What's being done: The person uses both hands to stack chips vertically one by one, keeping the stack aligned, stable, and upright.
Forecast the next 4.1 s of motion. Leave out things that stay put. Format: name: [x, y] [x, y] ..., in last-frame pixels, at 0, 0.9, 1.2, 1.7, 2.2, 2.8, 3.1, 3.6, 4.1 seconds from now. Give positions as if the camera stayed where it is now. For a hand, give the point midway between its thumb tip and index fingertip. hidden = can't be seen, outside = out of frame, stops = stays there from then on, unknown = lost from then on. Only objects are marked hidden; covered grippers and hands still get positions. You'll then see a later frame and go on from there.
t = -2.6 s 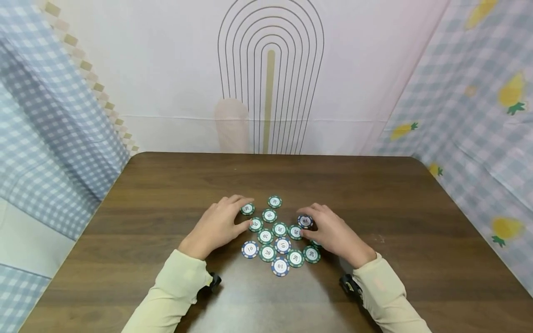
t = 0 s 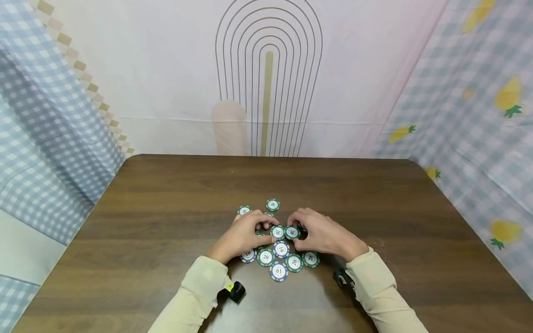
green poker chip: [292, 232] [283, 231] [280, 231] stops
right hand: [294, 235] [284, 231] [282, 231] [282, 231] [299, 217] [306, 223] [308, 224] [309, 226] [307, 221]

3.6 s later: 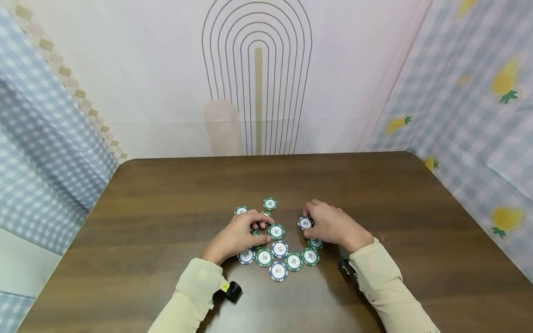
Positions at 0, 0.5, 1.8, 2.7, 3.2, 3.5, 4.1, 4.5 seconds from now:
blue poker chip: [306, 223] [303, 218] [287, 221] [281, 228] [277, 230] stops
right hand: [307, 224] [305, 219] [288, 221] [281, 229] [280, 230] [279, 230] [280, 230] [285, 223]

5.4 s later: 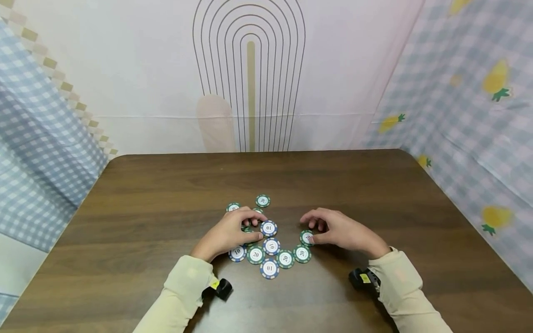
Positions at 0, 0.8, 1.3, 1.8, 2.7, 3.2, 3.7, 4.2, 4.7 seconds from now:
green poker chip: [307, 238] [307, 237] [309, 233] [308, 228] [300, 222] [292, 221] [282, 217] [276, 221] [272, 225]
right hand: [306, 232] [307, 238] [312, 235] [309, 230] [300, 223] [292, 222] [283, 218] [277, 222] [272, 227]

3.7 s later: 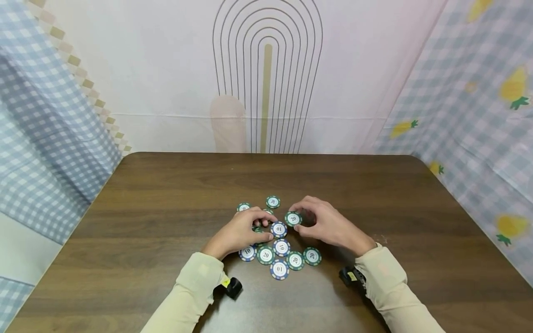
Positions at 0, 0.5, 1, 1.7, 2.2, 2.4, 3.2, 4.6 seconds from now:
green poker chip: [293, 218] [286, 222] [282, 227] stops
right hand: [294, 220] [287, 223] [283, 228] [280, 228] [279, 229] [280, 228] [289, 232] [310, 245]

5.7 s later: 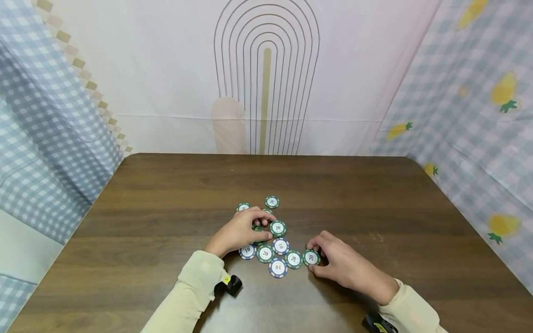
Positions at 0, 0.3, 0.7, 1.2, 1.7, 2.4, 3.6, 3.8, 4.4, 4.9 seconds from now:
green poker chip: [311, 258] [312, 261] [313, 255] [310, 246] [301, 236] [287, 224] [279, 227] stops
right hand: [310, 260] [312, 260] [311, 256] [309, 248] [300, 236] [286, 225] [279, 227] [279, 227] [285, 222] [293, 229]

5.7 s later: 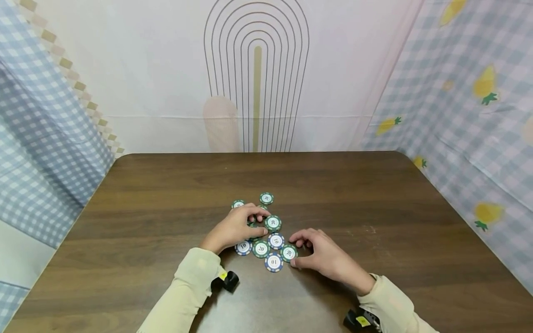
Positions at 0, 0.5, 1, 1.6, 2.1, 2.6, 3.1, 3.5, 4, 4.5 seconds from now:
green poker chip: [289, 253] [288, 254] [291, 253] [286, 252] [286, 252] [288, 236] [284, 221] [279, 220] stops
right hand: [291, 252] [292, 256] [295, 254] [286, 252] [287, 253] [287, 237] [284, 224] [280, 223] stops

